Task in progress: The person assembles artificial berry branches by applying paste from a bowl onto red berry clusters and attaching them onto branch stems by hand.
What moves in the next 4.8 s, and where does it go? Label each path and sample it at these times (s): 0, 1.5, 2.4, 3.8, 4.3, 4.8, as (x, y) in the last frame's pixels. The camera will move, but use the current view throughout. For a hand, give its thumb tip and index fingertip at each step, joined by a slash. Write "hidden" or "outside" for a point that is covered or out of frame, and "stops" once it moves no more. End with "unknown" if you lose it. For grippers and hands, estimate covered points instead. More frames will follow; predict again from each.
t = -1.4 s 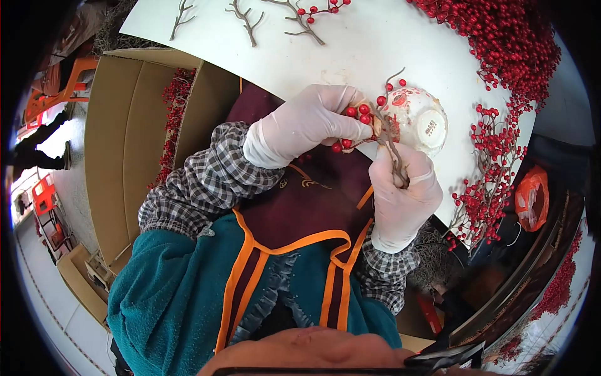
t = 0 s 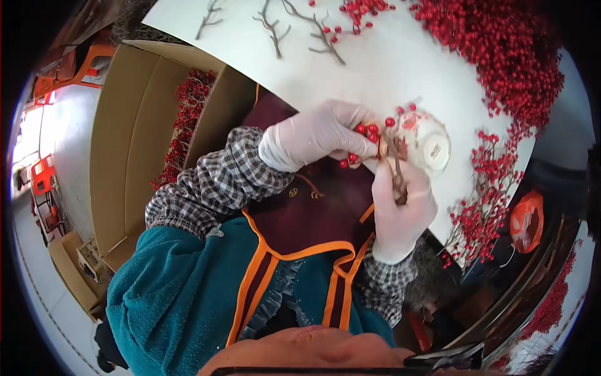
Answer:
brown artificial branch stem: (397, 174) (459, 148) (424, 131) (387, 132) (369, 133) (398, 139)
red berry cluster: (366, 139) (455, 83) (392, 55) (401, 44) (367, 53) (388, 57)
red berry cluster: hidden outside (410, 165) (403, 125) (382, 112) (377, 106)
left hand: (375, 151)/(375, 144) (371, 8)/outside (390, 164)/(393, 145) (373, 118)/(381, 114) (364, 126)/(368, 124) (368, 126)/(372, 118)
right hand: (380, 174)/(390, 161) (448, 172)/(439, 162) (425, 169)/(423, 137) (394, 159)/(371, 144) (360, 157)/(368, 145) (389, 161)/(388, 148)

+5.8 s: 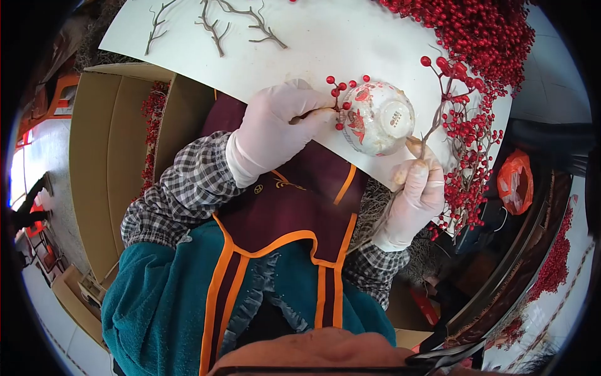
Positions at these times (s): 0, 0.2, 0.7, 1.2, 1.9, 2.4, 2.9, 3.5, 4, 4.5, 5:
brown artificial branch stem: (424, 141) (415, 140) (369, 134) (361, 128) (353, 127) (351, 132) (349, 127) (339, 116) (335, 110) (457, 145) (458, 146)
red berry cluster: (453, 73) (409, 62) (374, 72) (332, 66) (322, 53) (314, 70) (321, 72) (404, 44) (330, 4) (518, 53) (514, 67)
red berry cluster: (339, 94) (342, 96) (339, 103) (337, 99) (324, 98) (325, 100) (321, 102) (321, 77) (305, 60) hidden hidden
left hand: (323, 115)/(331, 105) (326, 118)/(336, 107) (327, 130)/(333, 118) (324, 129)/(328, 118) (321, 129)/(319, 129) (321, 131)/(327, 121) (321, 127)/(321, 125) (315, 109)/(319, 103) (294, 91)/(300, 80) outside outside
right hand: (418, 160)/(417, 144) (407, 166)/(406, 145) (360, 148)/(358, 124) (354, 145)/(355, 126) (339, 137)/(345, 122) (341, 137)/(340, 123) (336, 132)/(339, 129) (331, 130)/(338, 109) (329, 151)/(321, 137) (443, 155)/(438, 140) (443, 156)/(440, 139)

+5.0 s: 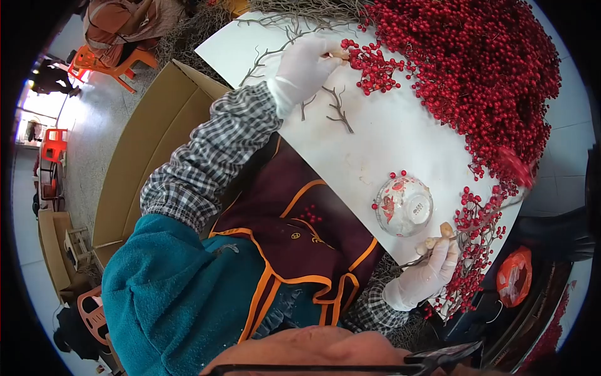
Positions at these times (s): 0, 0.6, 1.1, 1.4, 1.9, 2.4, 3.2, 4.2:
brown artificial branch stem: (460, 232) (460, 196) (448, 201) (448, 209) (400, 181) (396, 179) (421, 191) (391, 183)
red berry cluster: (515, 166) (493, 178) (476, 187) (475, 194) (431, 136) (404, 129) (435, 148) (386, 124)
red berry cluster: (347, 50) (372, 171) (378, 166) (375, 158) (383, 205) (371, 196) (378, 204) (372, 207)
left hand: (337, 63)/(342, 53) (356, 179)/(360, 177) (362, 181)/(381, 172) (364, 167)/(375, 163) (385, 194)/(387, 191) (371, 184)/(375, 180) (376, 200)/(383, 195) (380, 203)/(386, 197)
right hand: (447, 239)/(447, 226) (437, 235)/(443, 223) (435, 238)/(441, 229) (423, 244)/(452, 226) (385, 228)/(413, 200) (395, 234)/(405, 224) (416, 240)/(422, 233) (391, 228)/(402, 222)

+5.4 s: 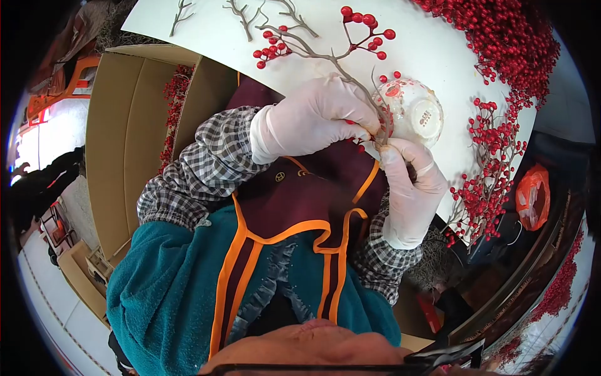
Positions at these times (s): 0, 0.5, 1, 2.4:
red berry cluster: (358, 137) (344, 137) stops
left hand: (363, 137)/(374, 129) (352, 132)/(362, 130) (351, 132)/(359, 126) (348, 130)/(357, 125)
right hand: (383, 151)/(389, 142) (368, 150)/(370, 145) (370, 145)/(368, 141) (363, 143)/(365, 139)

